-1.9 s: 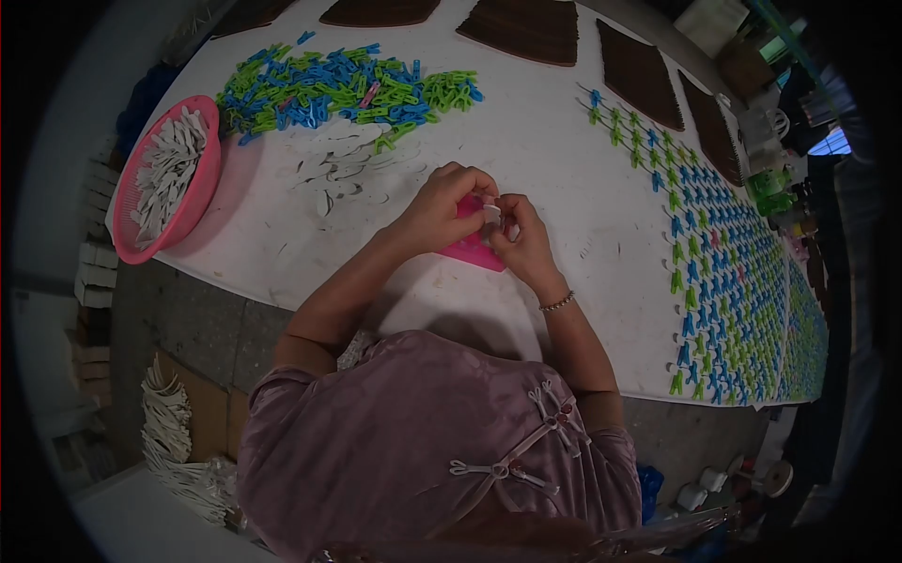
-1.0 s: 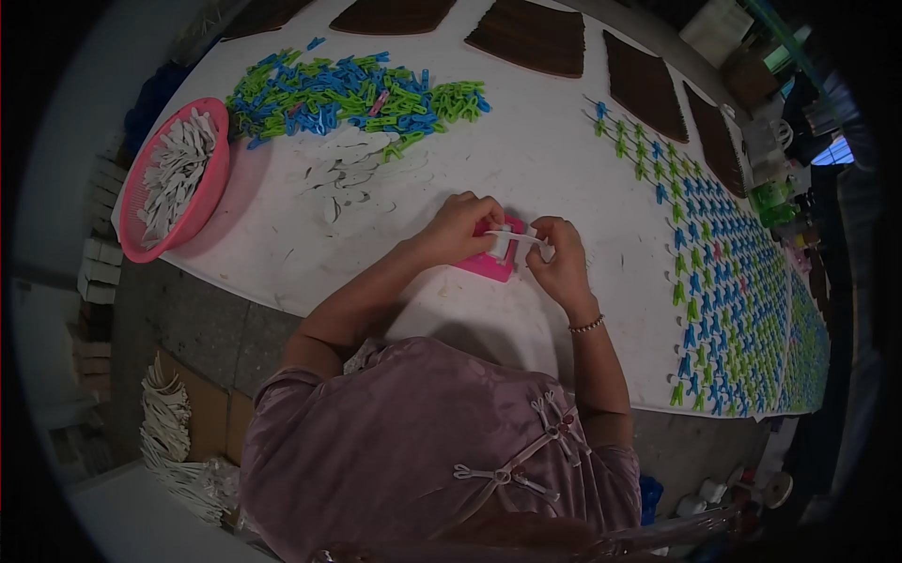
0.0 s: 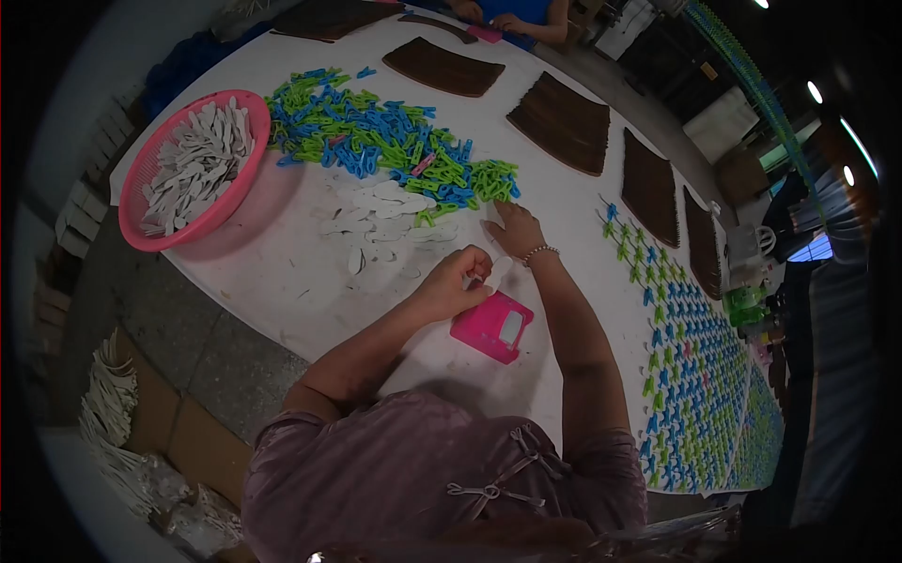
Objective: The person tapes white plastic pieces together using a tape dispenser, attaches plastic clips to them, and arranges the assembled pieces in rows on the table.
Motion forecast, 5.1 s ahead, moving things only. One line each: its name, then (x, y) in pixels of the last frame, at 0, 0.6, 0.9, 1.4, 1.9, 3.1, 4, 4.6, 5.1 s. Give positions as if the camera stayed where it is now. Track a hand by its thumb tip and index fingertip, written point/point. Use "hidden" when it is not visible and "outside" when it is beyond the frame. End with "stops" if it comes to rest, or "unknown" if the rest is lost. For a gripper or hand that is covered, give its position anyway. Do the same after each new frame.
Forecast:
white plastic strip: (498, 272) (495, 276) (497, 291) (503, 294) (529, 311) (643, 402) stops
green plastic clip: (499, 205) (534, 263) (524, 307) (518, 306) (550, 318) (648, 410) stops
left hand: (488, 291)/(484, 268) (488, 299)/(486, 276) (489, 307)/(492, 283) (490, 312)/(496, 290) (494, 312)/(504, 278) (463, 263)/(469, 243) (457, 251)/(458, 234) (458, 253)/(459, 236) (427, 236)/(432, 229)
right hand: (488, 225)/(496, 200) (541, 274)/(549, 270) (535, 320)/(545, 314) (525, 321)/(535, 311) (548, 335)/(558, 329) (649, 419)/(651, 422) (645, 419)/(647, 414) (646, 420)/(647, 415) (619, 371)/(625, 364)

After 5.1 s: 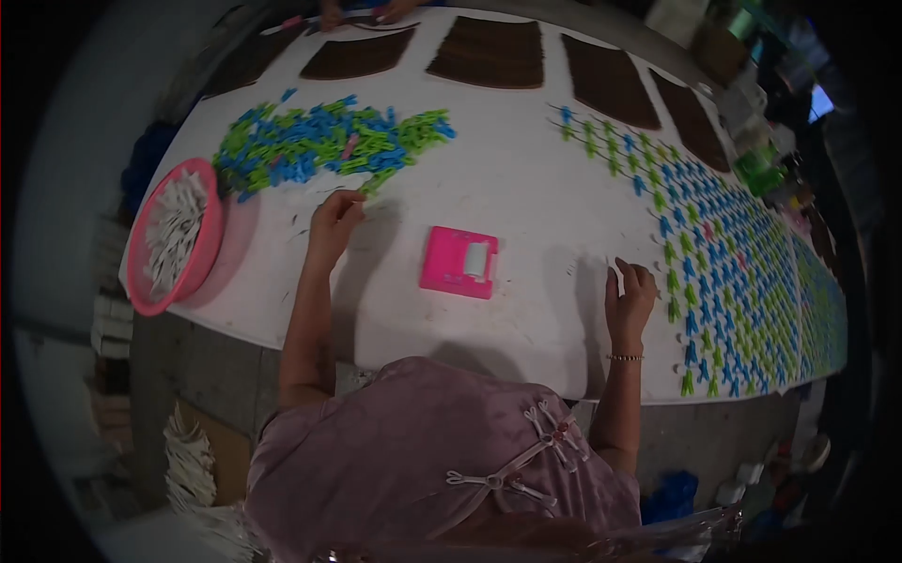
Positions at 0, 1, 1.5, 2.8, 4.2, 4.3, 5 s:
white plastic strip: (352, 187) (421, 216) (466, 250) (494, 251) (484, 259) (488, 259) (449, 219)
left hand: (358, 205)/(362, 197) (395, 205)/(393, 201) (453, 237)/(453, 231) (479, 257)/(479, 250) (461, 259)/(460, 245) (466, 260)/(464, 246) (444, 238)/(434, 215)
right hand: (614, 271)/(618, 261) (493, 239)/(491, 227) (485, 253)/(484, 244) (504, 250)/(503, 231) (500, 268)/(498, 250) (507, 266)/(505, 249) (484, 209)/(470, 186)

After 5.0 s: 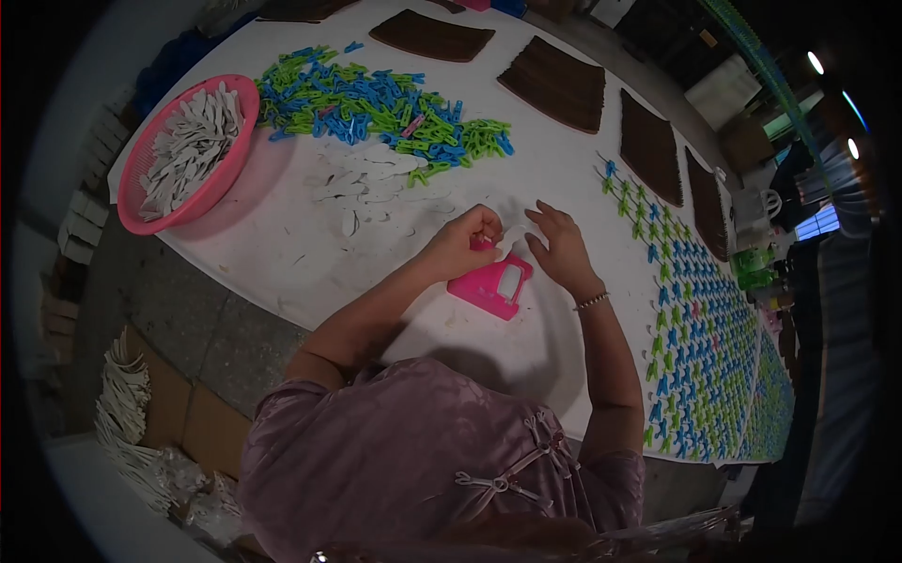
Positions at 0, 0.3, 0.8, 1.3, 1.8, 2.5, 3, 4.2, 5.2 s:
white plastic strip: (510, 239) (484, 224) (481, 225) (502, 250) (507, 258) (546, 278) (652, 381) (653, 390) (655, 388)
green plastic clip: hidden (481, 158) (500, 170) (524, 269) (520, 269) (550, 281) (652, 395) (658, 398) (658, 401)
left hand: (498, 255)/(496, 231) (486, 246)/(481, 220) (483, 243)/(481, 219) (491, 266)/(493, 242) (493, 273)/(496, 251) (496, 273)/(508, 241) (464, 216)/(466, 195) (455, 205)/(455, 189) (411, 199)/(404, 190)
right hand: (534, 238)/(530, 212) (485, 181)/(477, 164) (503, 174)/(515, 168) (534, 288)/(548, 277) (528, 289)/(541, 275) (545, 301)/(554, 291) (644, 404)/(649, 403) (653, 407)/(657, 410) (590, 307)/(594, 305)

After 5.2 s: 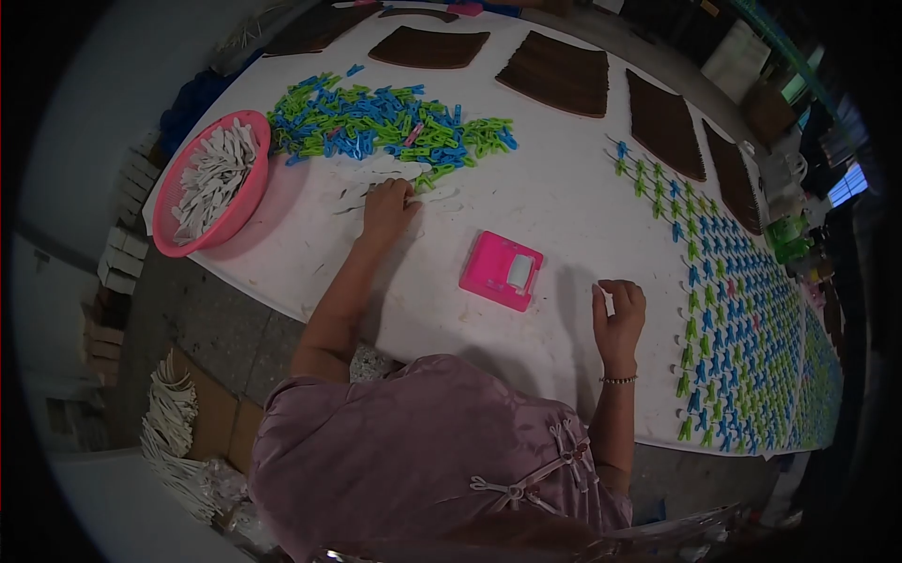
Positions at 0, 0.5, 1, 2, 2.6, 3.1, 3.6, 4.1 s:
white plastic strip: (430, 196) (507, 230) (515, 257) (439, 171) (433, 180) (428, 173) (518, 233) (521, 263)
left hand: (417, 203)/(409, 195) (484, 223)/(482, 217) (505, 244)/(508, 237) (424, 168)/(424, 162) (399, 179)/(399, 173) (426, 192)/(428, 186) (493, 219)/(490, 214) (510, 250)/(509, 245)
right hand: (601, 289)/(605, 286) (532, 253)/(533, 243) (528, 267)/(531, 257) (642, 229)/(672, 188) (785, 157)/(827, 136) (744, 140)/(772, 120) (614, 220)/(624, 211) (530, 270)/(531, 259)

